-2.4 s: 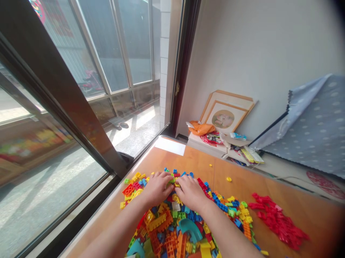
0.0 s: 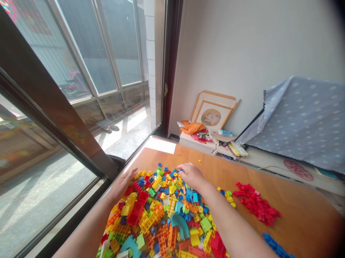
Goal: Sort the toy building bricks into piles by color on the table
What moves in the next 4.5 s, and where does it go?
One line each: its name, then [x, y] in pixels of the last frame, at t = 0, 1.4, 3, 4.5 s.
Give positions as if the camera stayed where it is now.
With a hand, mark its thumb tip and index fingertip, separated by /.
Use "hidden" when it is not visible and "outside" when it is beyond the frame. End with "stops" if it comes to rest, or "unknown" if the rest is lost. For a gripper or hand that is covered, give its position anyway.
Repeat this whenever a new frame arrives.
heap of mixed-color toy bricks: [162, 215] [169, 222] [178, 233] outside
left hand: [134, 171]/[138, 169] [144, 170]/[144, 167] [200, 233]/[202, 228] [174, 183]/[176, 183]
right hand: [182, 172]/[177, 171] [204, 207]/[202, 205] [234, 208]/[231, 208] [231, 214]/[230, 214]

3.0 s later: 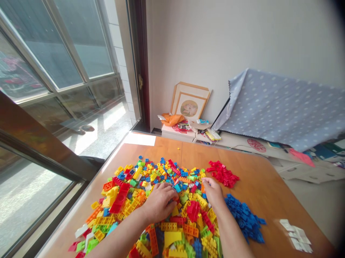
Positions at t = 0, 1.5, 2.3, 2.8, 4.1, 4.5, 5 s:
heap of mixed-color toy bricks: [156, 209] [156, 231] stops
thin light blue brick: hidden [205, 193] hidden hidden hidden [188, 213] [214, 231]
small light blue brick: hidden hidden hidden hidden hidden [165, 206] [174, 210]
small red brick: hidden hidden hidden hidden [179, 192] [180, 203] [205, 221]
left hand: [176, 205]/[178, 201] [153, 171]/[155, 171] [156, 168]/[156, 167] [158, 169]/[157, 169] [159, 190]/[158, 189] [176, 204]/[175, 203] [184, 211]/[188, 210]
right hand: [204, 181]/[203, 182] [200, 185]/[200, 186] [173, 184]/[173, 183] [183, 199]/[181, 200] [180, 186]/[180, 187] [185, 199]/[180, 197] [215, 213]/[206, 212]

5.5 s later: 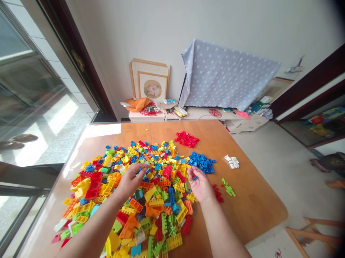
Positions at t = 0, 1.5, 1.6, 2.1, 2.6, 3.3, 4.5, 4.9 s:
thin light blue brick: [195, 178] [187, 180] [185, 178] hidden hidden hidden hidden hidden
small red brick: hidden hidden [199, 183] [233, 202] hidden hidden hidden hidden
left hand: [147, 169]/[148, 168] [182, 185]/[181, 186] [180, 183]/[179, 185] [171, 175]/[170, 177] [169, 175]/[168, 177] [170, 178]/[169, 181] [139, 175]/[139, 178] [142, 181]/[140, 186]
right hand: [196, 171]/[197, 168] [201, 174]/[191, 173] [212, 178]/[203, 177] [238, 199]/[236, 196] [231, 198]/[230, 195] [189, 180]/[187, 176] [166, 156]/[164, 154] [146, 150]/[147, 146]

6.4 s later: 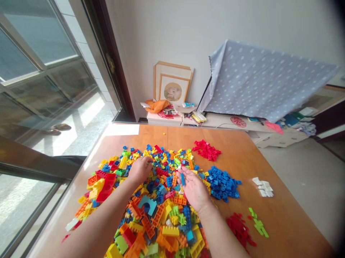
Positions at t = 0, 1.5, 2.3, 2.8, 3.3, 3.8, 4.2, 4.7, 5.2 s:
left hand: [150, 164]/[152, 162] [161, 182]/[165, 178] [165, 185]/[168, 180] [162, 172]/[162, 169] [156, 170]/[152, 173] [159, 170]/[159, 170] [158, 172]/[158, 171] [155, 173]/[157, 171] [154, 173]/[156, 172]
right hand: [189, 174]/[184, 168] [180, 162]/[178, 157] [184, 154]/[184, 155] [187, 161]/[186, 157] [194, 153]/[193, 155] [218, 173]/[222, 169] [201, 162]/[200, 160] [184, 152]/[187, 152] [206, 160]/[206, 160]

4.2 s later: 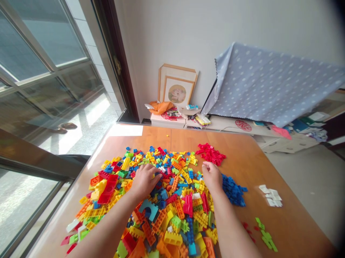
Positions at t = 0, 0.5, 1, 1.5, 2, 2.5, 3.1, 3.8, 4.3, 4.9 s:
small blue brick: hidden hidden hidden hidden hidden hidden [154, 158] [154, 158] [162, 157] [154, 161]
left hand: [161, 175]/[160, 174] [157, 176]/[159, 174] [156, 176]/[158, 175] [155, 174]/[157, 171] [134, 165]/[133, 161] stops
right hand: [204, 166]/[204, 164] [187, 155]/[190, 155] [210, 164]/[210, 164] [219, 175]/[220, 175] [164, 153]/[162, 152] [158, 172]/[158, 175] [154, 160]/[152, 157] [155, 159]/[155, 159] [162, 157]/[162, 157] [156, 163]/[155, 163]

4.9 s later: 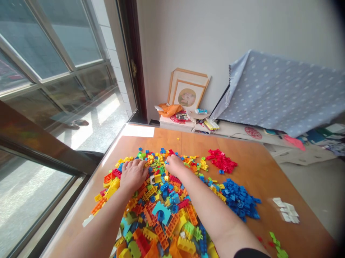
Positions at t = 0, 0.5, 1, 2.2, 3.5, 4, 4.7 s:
right hand: [168, 165]/[167, 165] [210, 169]/[210, 167] [224, 189]/[223, 181] unknown

